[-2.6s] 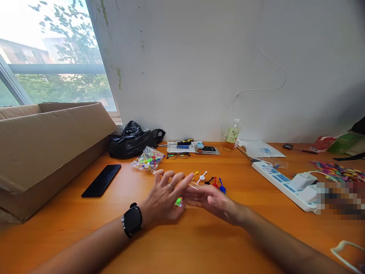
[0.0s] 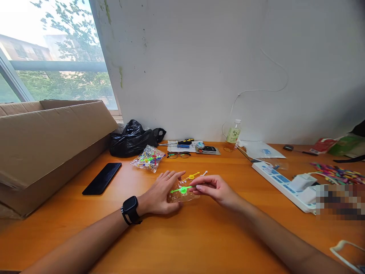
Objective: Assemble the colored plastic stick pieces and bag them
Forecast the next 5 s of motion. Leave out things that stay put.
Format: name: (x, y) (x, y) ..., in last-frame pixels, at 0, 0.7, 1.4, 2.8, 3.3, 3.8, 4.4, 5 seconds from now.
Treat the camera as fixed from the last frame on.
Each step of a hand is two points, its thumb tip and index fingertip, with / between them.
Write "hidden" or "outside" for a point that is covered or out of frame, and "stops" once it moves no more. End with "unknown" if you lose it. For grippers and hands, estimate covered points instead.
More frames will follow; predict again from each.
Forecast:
small clear plastic bag: (182, 193) (160, 176) (180, 188) (175, 183) (183, 192) (187, 196) (184, 197) (172, 182)
green plastic stick piece: (183, 190) (161, 181) hidden hidden hidden hidden hidden (165, 179)
white plastic stick piece: (205, 174) (203, 177) (201, 179) (195, 175) (191, 181) (189, 185) (180, 185) (171, 186)
black plastic stick piece: hidden hidden hidden (199, 181) (195, 188) (192, 192) (182, 196) (173, 183)
left hand: (180, 203)/(188, 176) (162, 171)/(170, 158) (178, 200)/(185, 176) (177, 192)/(181, 170) (179, 201)/(188, 176) (180, 204)/(191, 178) (180, 205)/(192, 180) (173, 187)/(174, 159)
right hand: (196, 188)/(191, 187) (201, 186)/(194, 182) (206, 187)/(193, 187) (203, 173)/(209, 176) (199, 179)/(202, 180) (196, 183)/(202, 184) (189, 193)/(187, 191) (196, 203)/(193, 176)

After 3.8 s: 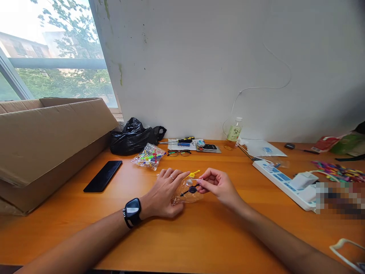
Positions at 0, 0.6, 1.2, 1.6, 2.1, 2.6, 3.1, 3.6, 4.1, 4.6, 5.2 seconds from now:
small clear plastic bag: (187, 193) (184, 195) (172, 180) (168, 176) (182, 190) (181, 191) (180, 194) stops
white plastic stick piece: (190, 183) (181, 183) (171, 183) (162, 190) hidden hidden hidden hidden hidden hidden hidden
black plastic stick piece: (193, 190) (183, 193) (174, 181) (167, 184) hidden hidden hidden hidden hidden hidden hidden
red plastic stick piece: (217, 182) (217, 182) (217, 182) (217, 182) (217, 182) (208, 182) (206, 180) (205, 179) (200, 178) (200, 177) (194, 180)
blue plastic stick piece: (223, 182) (223, 182) (223, 182) (223, 182) (223, 182) (212, 186) (207, 185) (218, 183) (206, 179) (203, 177) (198, 179)
left hand: (180, 201)/(191, 176) (180, 202)/(192, 177) (174, 184)/(175, 156) (170, 180)/(174, 159) (184, 205)/(186, 174) (187, 208)/(187, 176) (185, 208)/(189, 184) stops
right hand: (197, 181)/(203, 182) (189, 191)/(188, 188) (196, 201)/(193, 174) (203, 178)/(198, 171) (214, 167)/(216, 173) (204, 172)/(208, 167) (210, 190)/(203, 168) (219, 186)/(217, 183) (205, 181)/(208, 179) (206, 173)/(205, 171) (199, 180)/(195, 178)

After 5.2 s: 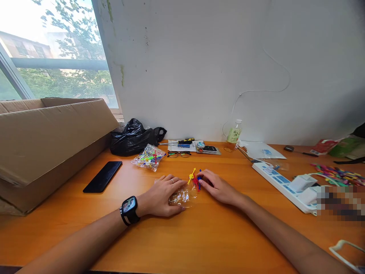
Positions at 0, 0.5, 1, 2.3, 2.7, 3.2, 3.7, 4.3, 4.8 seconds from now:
small clear plastic bag: (182, 196) (183, 197) (182, 195) (182, 194) (181, 188) (179, 180) (183, 187) (186, 196) (187, 197)
yellow plastic stick piece: (191, 176) (192, 176) (195, 175) (201, 167) (201, 164) (193, 175) (188, 182) hidden hidden
red plastic stick piece: (196, 181) (195, 181) hidden (206, 170) (205, 171) (199, 181) (194, 184) (188, 189) (186, 189)
blue plastic stick piece: (200, 180) (197, 175) hidden (203, 171) (199, 172) (193, 184) (191, 189) (185, 196) (184, 196)
left hand: (185, 210)/(190, 188) (185, 209)/(190, 187) (184, 208)/(189, 184) (184, 208)/(188, 179) (179, 199)/(184, 166) (173, 190)/(179, 163) (177, 196)/(185, 168) (181, 205)/(193, 176) (182, 205)/(193, 178)
right hand: (199, 181)/(195, 179) (195, 188)/(188, 177) (198, 183)/(195, 183) (208, 172)/(205, 170) (205, 170)/(204, 170) (199, 179)/(199, 179) (196, 184)/(192, 184) (190, 190)/(189, 192) (189, 189)/(188, 190)

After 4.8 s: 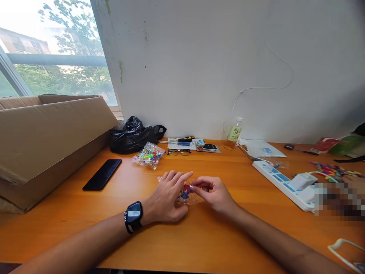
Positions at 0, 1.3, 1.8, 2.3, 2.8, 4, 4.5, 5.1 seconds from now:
small clear plastic bag: (187, 195) (186, 188) (186, 187) (187, 186) (192, 184) (202, 191) (200, 192) (194, 206)
green plastic stick piece: hidden hidden (180, 193) (183, 194) (188, 189) (199, 197) (196, 197) (188, 212)
yellow plastic stick piece: hidden hidden (184, 188) (184, 190) (188, 185) (197, 194) (195, 192) (188, 208)
white plastic stick piece: hidden (178, 204) (192, 194) (194, 192) (201, 189) (212, 198) (209, 199) (203, 214)
black plastic stick piece: hidden (180, 201) (188, 193) (190, 193) (196, 189) (206, 198) (204, 198) (198, 213)
red plastic stick piece: (186, 188) (184, 184) (185, 180) (184, 182) (187, 179) (198, 185) (197, 186) (190, 198)
blue plastic stick piece: (184, 196) (193, 187) (190, 183) (190, 181) (192, 177) (206, 189) (205, 190) (198, 203)
left hand: (182, 203)/(193, 176) (183, 178)/(185, 172) (187, 180)/(185, 180) (184, 174)/(183, 181) (179, 171)/(182, 174) (195, 203)/(189, 208) (193, 195)/(191, 194) (192, 185)/(189, 196)
right hand: (189, 188)/(188, 189) (183, 207)/(178, 182) (195, 181)/(193, 175) (193, 185)/(195, 187) (199, 177)/(201, 180) (201, 172)/(202, 175) (201, 173)/(200, 175) (200, 179)/(208, 167)

